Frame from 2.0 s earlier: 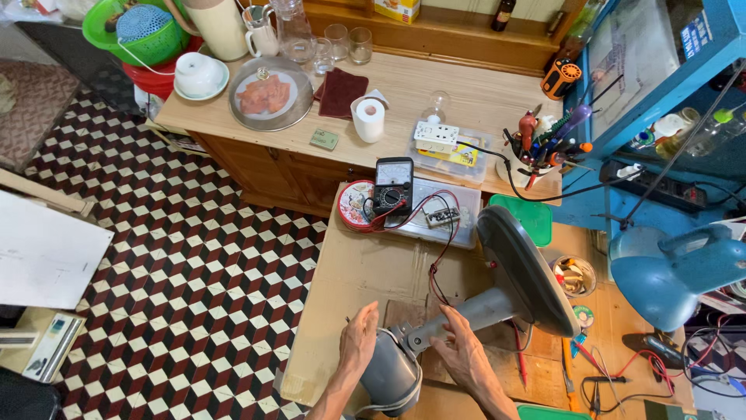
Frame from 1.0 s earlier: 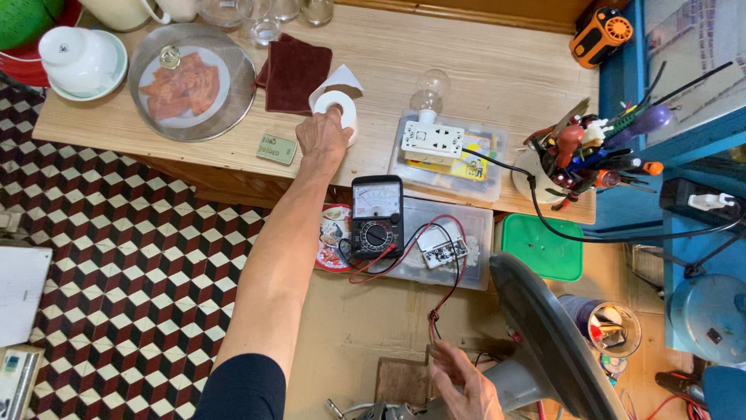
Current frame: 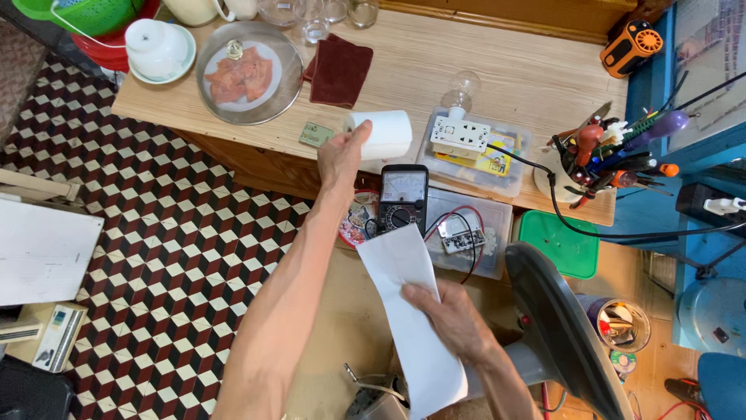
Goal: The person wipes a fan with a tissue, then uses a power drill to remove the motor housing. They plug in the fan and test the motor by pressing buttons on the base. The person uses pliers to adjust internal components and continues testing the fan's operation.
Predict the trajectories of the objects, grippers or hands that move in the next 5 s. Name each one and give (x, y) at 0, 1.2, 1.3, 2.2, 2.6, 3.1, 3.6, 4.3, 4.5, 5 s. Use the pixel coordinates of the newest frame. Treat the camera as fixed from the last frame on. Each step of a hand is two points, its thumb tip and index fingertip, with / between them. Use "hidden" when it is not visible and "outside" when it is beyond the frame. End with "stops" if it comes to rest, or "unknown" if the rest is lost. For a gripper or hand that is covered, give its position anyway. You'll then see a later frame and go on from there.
grey table fan without blades: (507, 367) (507, 367) (507, 367) (491, 390) (488, 379) (469, 400) (479, 406) outside outside outside
white toilet paper roll: (380, 135) hidden hidden (437, 172) stops
white tissue sheet: (411, 317) outside outside outside outside (573, 418) outside outside outside outside
left hand: (367, 126)/(366, 142) outside outside (426, 411)/(420, 382) outside/(424, 386) outside/(418, 401) outside/(422, 399) outside outside outside
right hand: (410, 293)/(403, 303) outside outside outside/(578, 419) outside/(447, 412) (500, 414)/(509, 392) outside outside outside outside

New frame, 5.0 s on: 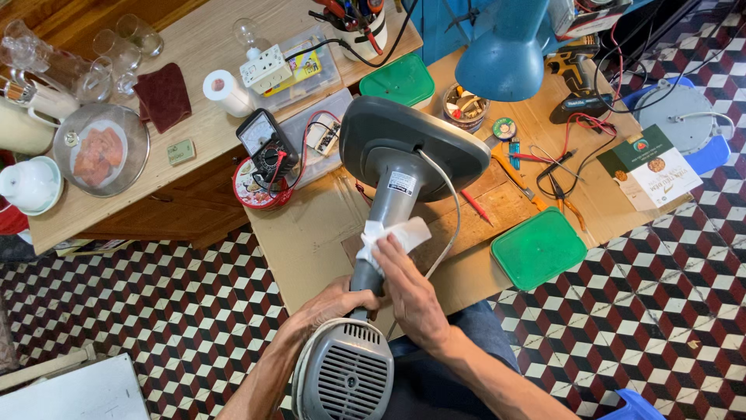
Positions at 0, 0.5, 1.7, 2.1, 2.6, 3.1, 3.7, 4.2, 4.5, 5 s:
grey table fan without blades: (382, 233) (382, 239) (328, 248) (271, 245) (275, 266) (309, 280) (317, 265) (303, 278) (282, 286) (259, 304)
white tissue sheet: (393, 239) (413, 212) (467, 218) (474, 237) (476, 241) (473, 231) (486, 157) stops
small grey oscillation knob: hidden hidden hidden (403, 351) (435, 255) hidden hidden hidden hidden hidden
left hand: (373, 304)/(373, 305) (377, 314)/(375, 316) (342, 308)/(346, 302) (319, 274)/(332, 289) (329, 265)/(342, 272) (355, 252)/(357, 254) (376, 241)/(381, 246) (358, 253)/(352, 250) (339, 262)/(332, 258) (318, 280)/(313, 274)
right hand: (392, 279)/(376, 253) (405, 230)/(412, 210) (475, 240)/(466, 227) (485, 238)/(485, 224) (483, 237)/(477, 217) (477, 225)/(471, 217) (395, 246)/(392, 251) (460, 189)/(458, 193) (489, 301)/(503, 307) (501, 188)/(477, 204)

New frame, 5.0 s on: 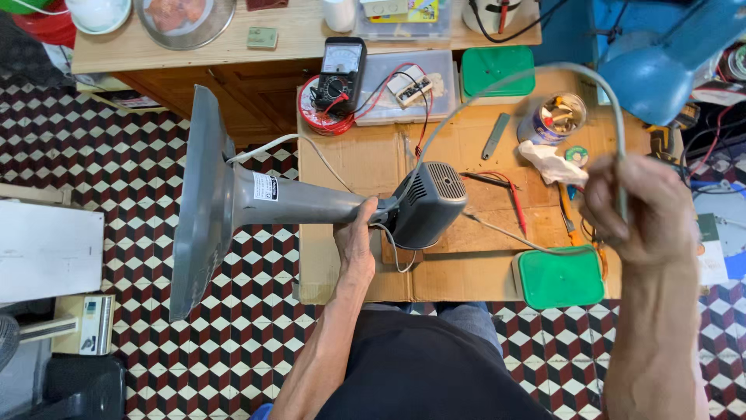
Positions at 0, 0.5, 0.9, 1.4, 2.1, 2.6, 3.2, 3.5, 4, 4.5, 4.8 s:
grey table fan without blades: (305, 202) (199, 220) (86, 284) (217, 248) (300, 189) (310, 219) (308, 198) (308, 197) (295, 198) (301, 194) (302, 184)
small grey oscillation knob: hidden (401, 172) (301, 222) (357, 212) hidden hidden hidden (303, 107) (284, 101) (293, 108) (297, 89)
left hand: (371, 203)/(361, 200) (270, 196)/(282, 186) (133, 269)/(177, 261) (255, 233)/(279, 233) (342, 172)/(362, 179) (298, 191)/(309, 194) (305, 177)/(313, 183) (314, 185)/(324, 198) (317, 157)/(240, 113) (316, 112)/(295, 91) (325, 116)/(284, 80)
right hand: (631, 163)/(591, 174) (488, 277)/(499, 282) (270, 185)/(264, 183) (374, 191)/(359, 204) (464, 122)/(462, 127) (263, 115)/(274, 114) (294, 102)/(304, 102) (305, 74)/(316, 103) (290, 71)/(294, 89) (301, 101)/(321, 83) (311, 100)/(341, 92)

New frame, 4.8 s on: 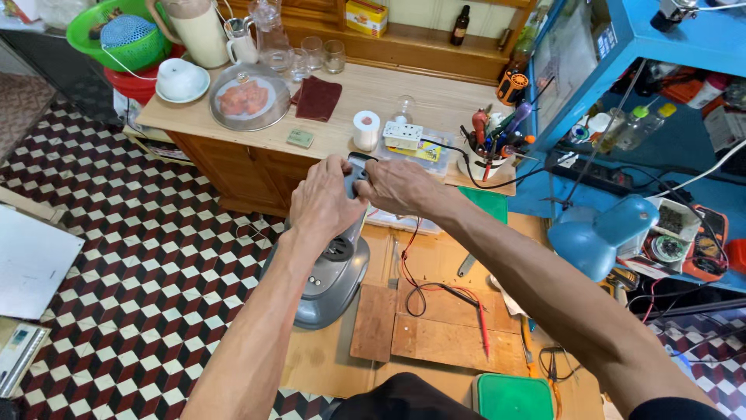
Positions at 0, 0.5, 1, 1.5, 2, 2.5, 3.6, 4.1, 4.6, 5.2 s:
grey table fan without blades: (331, 245) (329, 232) (332, 238) (328, 237) (328, 234) (374, 193) (321, 225) (328, 219) (350, 225) (350, 225)
small grey oscillation knob: (357, 175) (360, 160) hidden hidden hidden (480, 259) (454, 281) stops
left hand: (368, 199)/(347, 165) (363, 188)/(343, 145) (362, 175)/(350, 147) (355, 166)/(348, 145) (345, 161)/(331, 153) (362, 178)/(328, 149) (345, 227)/(278, 200) (335, 242)/(309, 221) (381, 314)/(366, 293) (433, 358)/(425, 341)
right hand: (361, 185)/(383, 186) (361, 169)/(382, 169) (355, 154)/(376, 160) (359, 149)/(377, 153) (426, 124)/(423, 141) (484, 255)/(483, 256) (416, 328)/(413, 326) (435, 336)/(430, 334) (532, 310)/(523, 310) (551, 269)/(551, 274)

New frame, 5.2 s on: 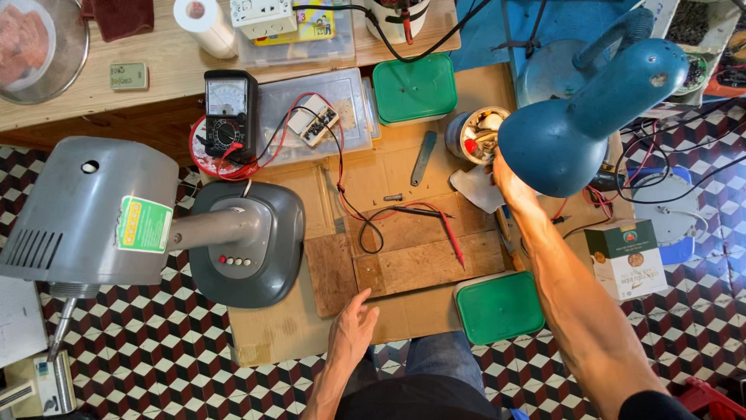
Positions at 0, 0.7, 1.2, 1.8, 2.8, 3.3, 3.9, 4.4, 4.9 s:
grey table fan without blades: (181, 233) (181, 233) (192, 251) (249, 350) (290, 314) (286, 320) (282, 326) (299, 336) (356, 329)
round tin can of small parts: (478, 135) (424, 256) (418, 244) stops
left hand: (376, 310)/(366, 290) (216, 271)/(158, 255) (222, 239)/(219, 233) (347, 317)/(333, 286) (361, 292)/(347, 274) (361, 290)/(350, 279) (403, 342)/(384, 251) (411, 331)/(389, 250) (415, 292)/(388, 250)
right hand: (496, 148)/(499, 152) (443, 260)/(464, 238) (253, 275)/(281, 234) (368, 332)/(396, 211) (435, 314)/(452, 229) (419, 294)/(449, 248) (415, 304)/(443, 259) (549, 316)/(554, 309) (463, 243)/(471, 221)

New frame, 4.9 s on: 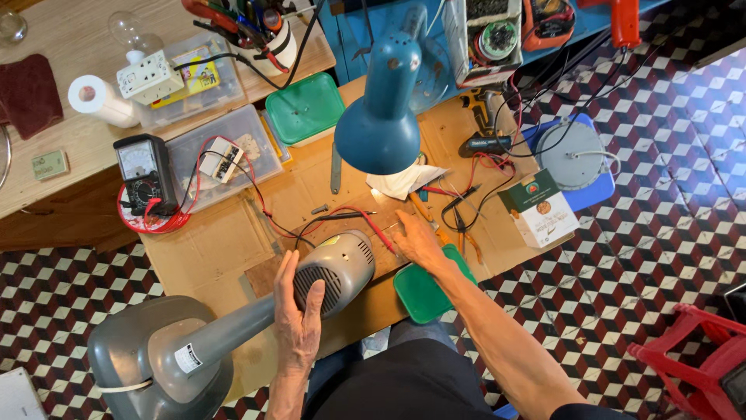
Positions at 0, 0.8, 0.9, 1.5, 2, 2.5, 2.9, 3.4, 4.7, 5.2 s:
grey table fan without blades: (245, 324) (250, 317) (245, 323) (251, 313) (251, 298) (250, 308) (245, 321) (223, 347) (246, 343) (242, 348)
yellow and black cordless drill: (481, 120) (481, 120) (481, 120) (481, 120) (485, 119) (462, 139) (459, 189) (490, 326) outside (309, 390)
left hand: (319, 282)/(293, 252) (309, 280)/(280, 257) (308, 279)/(281, 257) (306, 278)/(283, 256) (306, 280)/(279, 259) (305, 278)/(280, 257) (301, 279)/(281, 257) (327, 316)/(282, 260) (357, 334)/(318, 267) (352, 338)/(315, 269)
right hand: (394, 231)/(399, 209) (515, 140)/(510, 138) (528, 138)/(520, 134) (465, 143)/(476, 136) (467, 120)/(485, 115) (452, 144)/(452, 147) (445, 202)/(443, 202) (478, 326)/(489, 297) (387, 412)/(407, 378) (350, 403)/(337, 331)

